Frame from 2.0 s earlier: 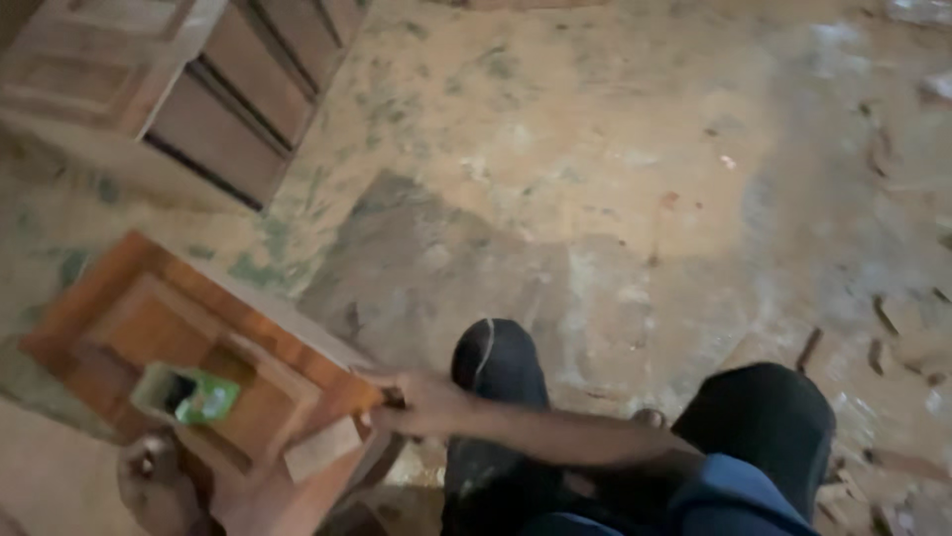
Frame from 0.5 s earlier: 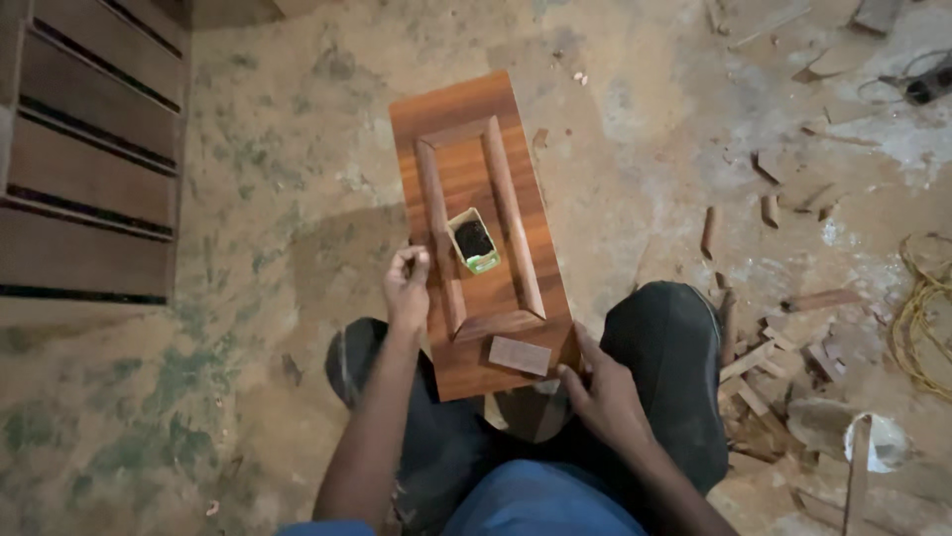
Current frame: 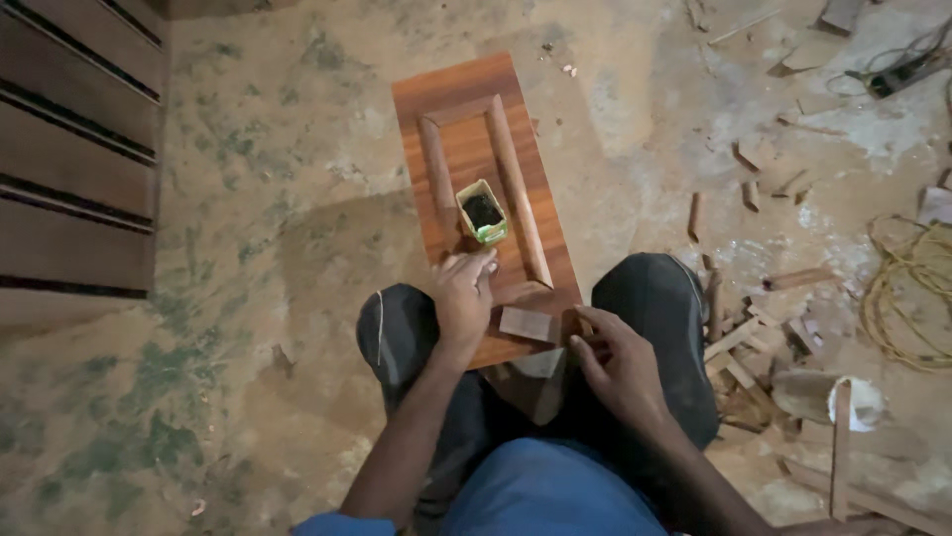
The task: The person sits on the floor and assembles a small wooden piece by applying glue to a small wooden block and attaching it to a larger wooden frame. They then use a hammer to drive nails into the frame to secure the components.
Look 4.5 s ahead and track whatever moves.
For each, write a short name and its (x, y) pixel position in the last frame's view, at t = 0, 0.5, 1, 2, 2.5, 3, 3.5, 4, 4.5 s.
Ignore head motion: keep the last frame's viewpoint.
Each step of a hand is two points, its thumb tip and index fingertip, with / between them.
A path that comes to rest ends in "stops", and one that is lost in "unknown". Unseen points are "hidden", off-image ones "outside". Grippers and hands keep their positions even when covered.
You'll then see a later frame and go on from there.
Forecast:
small rectangular sanding block: (527, 325) (539, 317) (518, 372) (534, 318) (501, 345) (509, 344) stops
short mitred wooden moulding piece: (518, 292) (530, 289) (527, 284) (408, 300) (397, 299) (475, 299) (554, 311) (552, 318) (550, 320)
flat wooden glue stick: (840, 447) (840, 447) (840, 447) (840, 447) (840, 447) (840, 447) (837, 440) (863, 441) (834, 428)
left hand: (489, 266)/(495, 253) (505, 300)/(507, 283) (501, 310)/(501, 287) (418, 330)/(410, 308) (412, 330)/(409, 310) (474, 327)/(486, 308) (545, 334)/(556, 319) (541, 335)/(556, 325) (525, 336)/(548, 339)
right hand: (575, 342)/(580, 309) (560, 346)/(558, 319) (560, 379)/(543, 355) (535, 351)/(538, 342) (523, 376)/(505, 346) (766, 365)/(776, 363) (826, 480)/(843, 463) (865, 491)/(863, 467) (831, 464)/(832, 440)

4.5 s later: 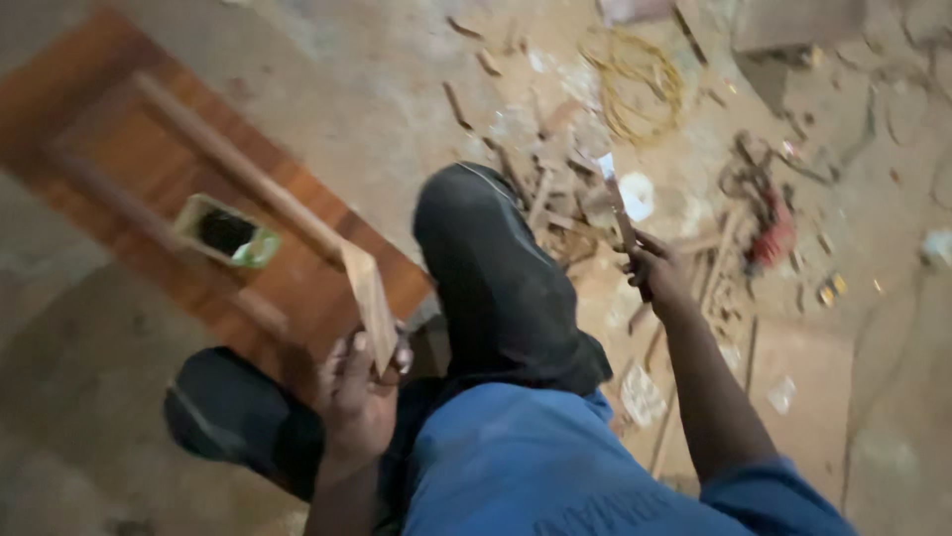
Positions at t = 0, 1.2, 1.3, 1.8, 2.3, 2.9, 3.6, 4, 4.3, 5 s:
short mitred wooden moulding piece: (370, 305) (265, 346) (273, 345) (287, 336) (323, 327) (332, 337) (279, 405) (270, 424) stops
flat wooden glue stick: (623, 223) (397, 287) (388, 301) (385, 269) (379, 187) (422, 230) (357, 374) (326, 382) (368, 376) (348, 380)
left hand: (358, 339)/(383, 323) (239, 390)/(262, 333) (243, 392)/(272, 336) (251, 379)/(288, 335) (297, 371)/(336, 336) (296, 377)/(282, 337) (230, 366)/(251, 344) (222, 387)/(248, 364) (221, 379)/(246, 358) (223, 378)/(244, 363)
right hand: (635, 250)/(626, 232) (463, 316)/(444, 300) (456, 311)/(437, 303) (460, 297)/(440, 288) (446, 264)/(429, 227) (388, 358)/(394, 326) (404, 412)/(360, 371) (401, 401)/(361, 388) (443, 380)/(393, 378) (421, 391)/(376, 385)

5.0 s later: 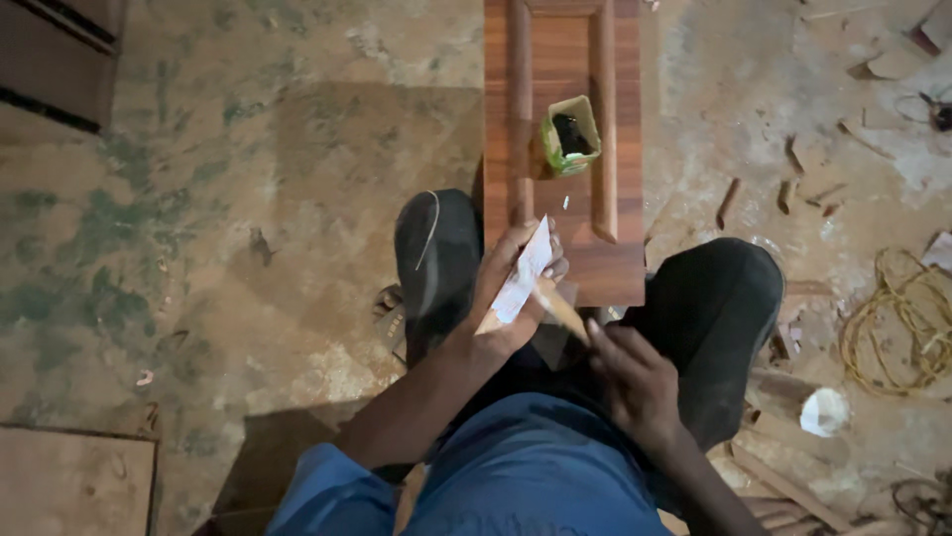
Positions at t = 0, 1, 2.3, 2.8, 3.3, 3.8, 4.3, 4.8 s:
short mitred wooden moulding piece: (516, 275) (511, 269) (545, 250) (543, 252) (543, 268) (545, 282) (554, 296) (551, 296)
flat wooden glue stick: (561, 310) (544, 309) (605, 269) (611, 287) (583, 295) (590, 331) (617, 300) (615, 267)
left hand: (528, 226)/(548, 230) (513, 213)/(529, 214) (551, 270)/(547, 248) (542, 268)/(539, 234) (522, 278)/(551, 254) (510, 277)/(544, 256) (523, 281)/(550, 263) (520, 283)/(549, 268)
right hand: (603, 368)/(588, 330) (598, 375)/(577, 338) (624, 339)/(586, 330) (634, 360)/(590, 339) (605, 366)/(595, 334) (661, 384)/(642, 339) (668, 348)/(667, 316) (668, 333)/(669, 298)

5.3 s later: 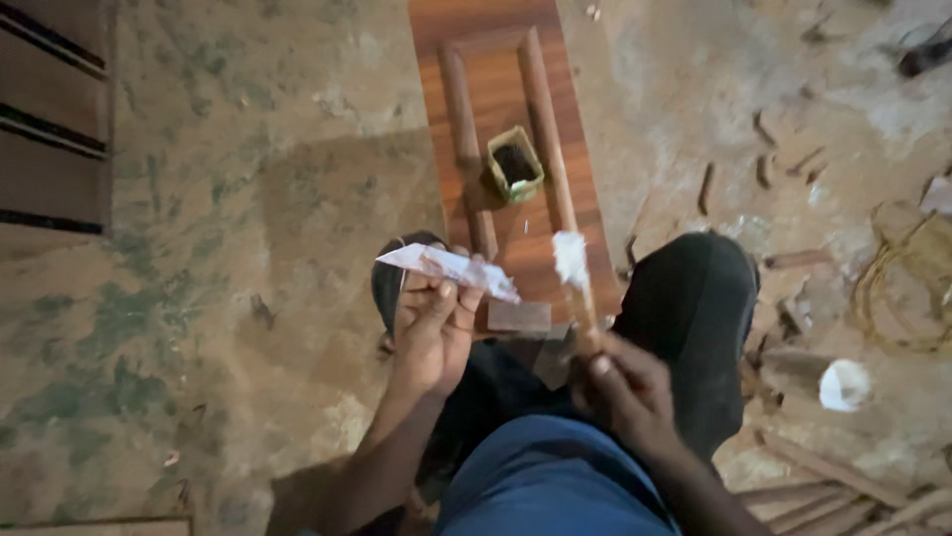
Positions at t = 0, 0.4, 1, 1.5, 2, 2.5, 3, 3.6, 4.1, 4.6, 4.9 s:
short mitred wooden moulding piece: (449, 270) (473, 276) (481, 273) (503, 286) (485, 276) (577, 272) (555, 267) (553, 249) (553, 242) (524, 247) (522, 247)
flat wooden glue stick: (577, 290) (535, 301) (546, 319) (541, 282) (759, 234) (896, 340) (612, 222) (584, 236) (589, 234) (596, 239) (600, 241)
left hand: (447, 289)/(446, 255) (459, 295)/(478, 257) (466, 297)/(474, 255) (475, 305)/(488, 265) (460, 306)/(463, 269) (529, 303)/(531, 277) (530, 293)/(536, 277) (532, 281)/(540, 268) (527, 283)/(540, 266) (499, 288)/(490, 265) (495, 288)/(486, 268)
right hand: (595, 358)/(568, 353) (548, 370)/(526, 352) (587, 373)/(570, 343) (584, 346)/(588, 311) (744, 317)/(745, 299) (854, 388)/(841, 378) (601, 285)/(608, 274) (579, 277)/(588, 267) (579, 276)/(589, 272) (580, 284)/(588, 279) (580, 284)/(589, 281)

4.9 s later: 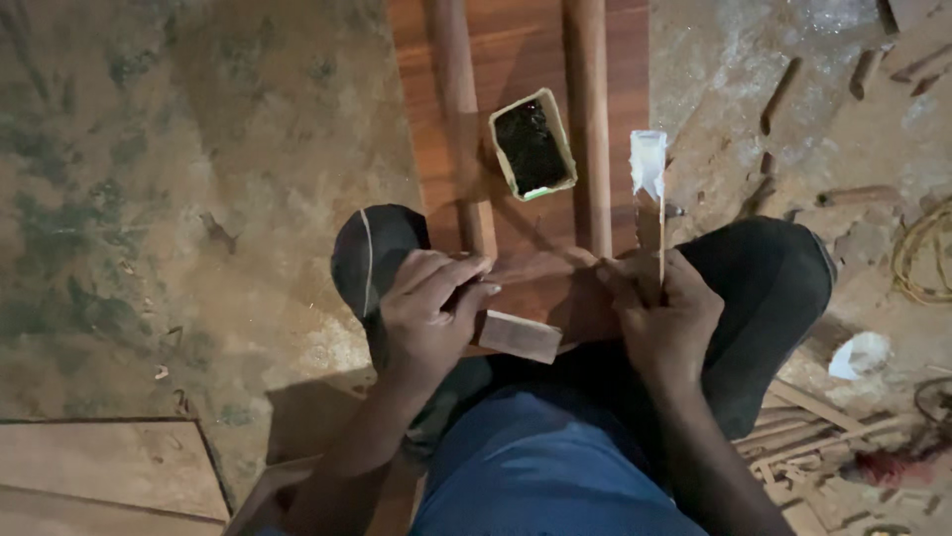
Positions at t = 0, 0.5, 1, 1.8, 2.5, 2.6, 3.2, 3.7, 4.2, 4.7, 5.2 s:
short mitred wooden moulding piece: (535, 266) (552, 269) (552, 270) (576, 262) stops
short mitred wooden moulding piece: outside outside outside outside outside outside (557, 329) (538, 349) (573, 374) (575, 374) (552, 298)
flat wooden glue stick: (650, 208) (672, 180) (637, 186) (684, 163) (818, 147) (812, 166) (630, 249) (614, 301) (719, 259) (693, 261) (704, 279)
left hand: (492, 279)/(481, 259) (499, 276)/(489, 252) (487, 276)/(479, 262) (467, 115)/(461, 92) outside outside (510, 317)/(549, 274) (484, 335)/(539, 291) (510, 356)/(564, 300) (513, 355)/(564, 297) (548, 336)/(563, 284)
right hand: (608, 267)/(621, 264) (617, 264)/(628, 255) (616, 253)/(644, 260) (622, 247)/(659, 237) (744, 243)/(725, 203) (758, 252)/(725, 228) (669, 338)/(675, 297) (688, 370)/(688, 348) (788, 356)/(810, 342) (773, 356)/(785, 339) (585, 337)/(607, 292)

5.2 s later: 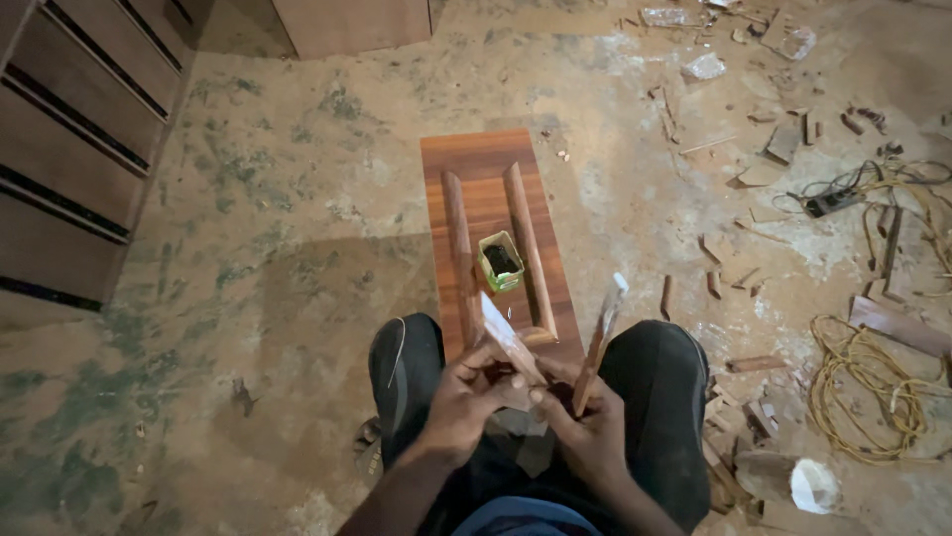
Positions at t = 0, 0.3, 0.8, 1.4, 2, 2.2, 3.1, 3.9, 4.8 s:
short mitred wooden moulding piece: (510, 339) (501, 354) (466, 369) (458, 369) (450, 377) (447, 374) (453, 378) (454, 374) (455, 370)
flat wooden glue stick: (599, 342) (586, 356) (507, 363) (496, 364) (477, 369) (482, 411) (488, 405) (468, 424) (474, 434)
left hand: (513, 377)/(518, 348) (477, 340)/(474, 305) (450, 321)/(469, 306) (446, 318)/(466, 318) (451, 325)/(464, 328) (448, 323)/(464, 325) (458, 324)/(472, 333) (461, 322)/(473, 331) (462, 317)/(474, 325)
right hand: (541, 400)/(549, 368) (528, 415)/(533, 389) (544, 426)/(530, 394) (526, 424)/(517, 389) (524, 433)/(504, 398) (551, 467)/(520, 428) (560, 447)/(524, 406) (554, 453)/(511, 418) (552, 456)/(517, 427)

